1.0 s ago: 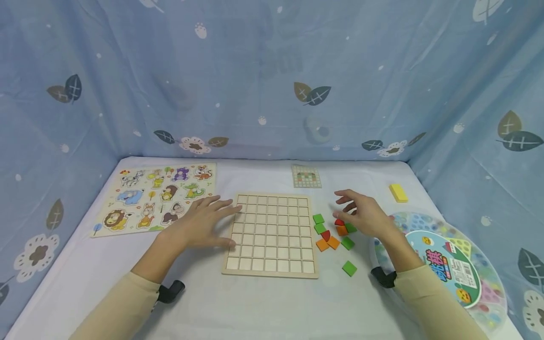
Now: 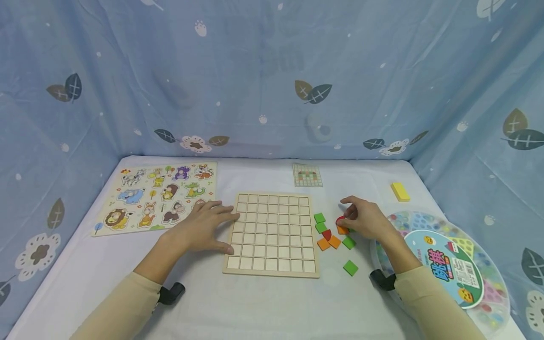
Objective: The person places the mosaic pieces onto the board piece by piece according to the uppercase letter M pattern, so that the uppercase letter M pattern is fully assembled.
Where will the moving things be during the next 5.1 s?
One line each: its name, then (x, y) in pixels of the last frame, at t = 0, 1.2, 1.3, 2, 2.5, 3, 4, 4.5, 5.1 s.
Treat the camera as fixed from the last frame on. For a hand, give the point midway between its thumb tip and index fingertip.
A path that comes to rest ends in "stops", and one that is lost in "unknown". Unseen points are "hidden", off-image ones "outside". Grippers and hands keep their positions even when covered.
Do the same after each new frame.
red quarter-circle mosaic piece: (341, 221) (335, 220) (333, 219) (334, 216) (330, 214) (321, 208) (292, 210) (282, 210) (272, 208)
right hand: (342, 213) (337, 213) (335, 212) (332, 216) (328, 214) (318, 207) (291, 209) (280, 209) (269, 208)

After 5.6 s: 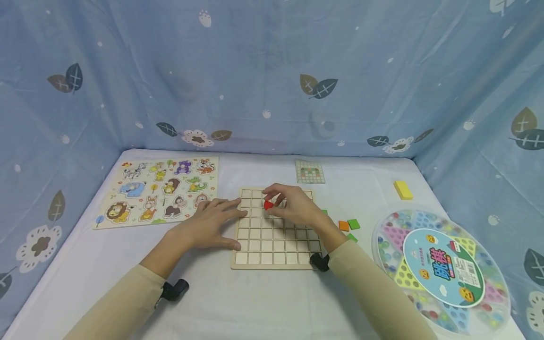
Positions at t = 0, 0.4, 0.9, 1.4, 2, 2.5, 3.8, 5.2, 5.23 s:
red quarter-circle mosaic piece: (268, 205) (261, 205) (257, 210) stops
right hand: (266, 204) (258, 204) (254, 207) (256, 207) (256, 208) (258, 213) (262, 214) (333, 212) (334, 212)

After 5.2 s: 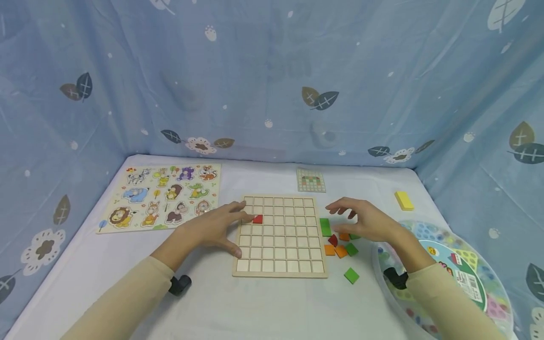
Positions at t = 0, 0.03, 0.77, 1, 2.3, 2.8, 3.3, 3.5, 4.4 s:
green square mosaic piece: (354, 236) (354, 236) (354, 236) (354, 236) (352, 230) (346, 218) (330, 212) (320, 210) (286, 211)
right hand: (333, 221) (333, 222) (345, 225) (347, 228) (354, 232) (347, 221) (331, 216) (323, 213) (286, 213)

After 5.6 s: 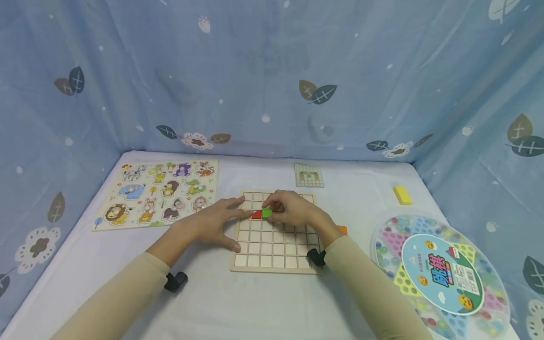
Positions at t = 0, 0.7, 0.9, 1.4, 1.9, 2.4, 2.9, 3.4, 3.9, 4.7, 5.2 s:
right hand: (266, 215) (267, 214) (267, 214) (271, 212) (285, 209) (305, 211) (324, 212) (325, 212) stops

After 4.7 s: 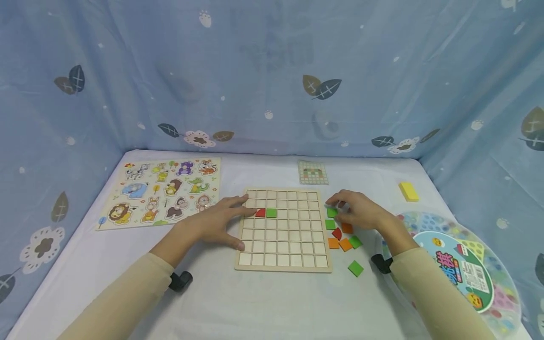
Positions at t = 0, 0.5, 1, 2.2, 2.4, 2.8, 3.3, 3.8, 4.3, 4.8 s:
orange square mosaic piece: (347, 228) (347, 228) (347, 228) (343, 220) (341, 217) (334, 212) (325, 207) (311, 206) (294, 206) (287, 206)
right hand: (334, 212) (333, 212) (336, 213) (341, 220) (340, 219) (335, 213) (325, 209) (311, 208) (294, 206) (286, 207)

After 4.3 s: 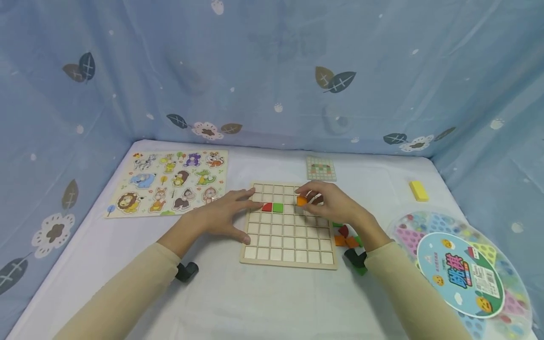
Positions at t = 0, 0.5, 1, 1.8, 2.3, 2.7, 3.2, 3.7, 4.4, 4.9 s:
orange square mosaic piece: (302, 201) (294, 202) (289, 205) stops
right hand: (302, 202) (293, 202) (287, 205) (287, 207) (291, 205) (299, 204) (318, 203) (335, 204) (341, 206) (341, 207)

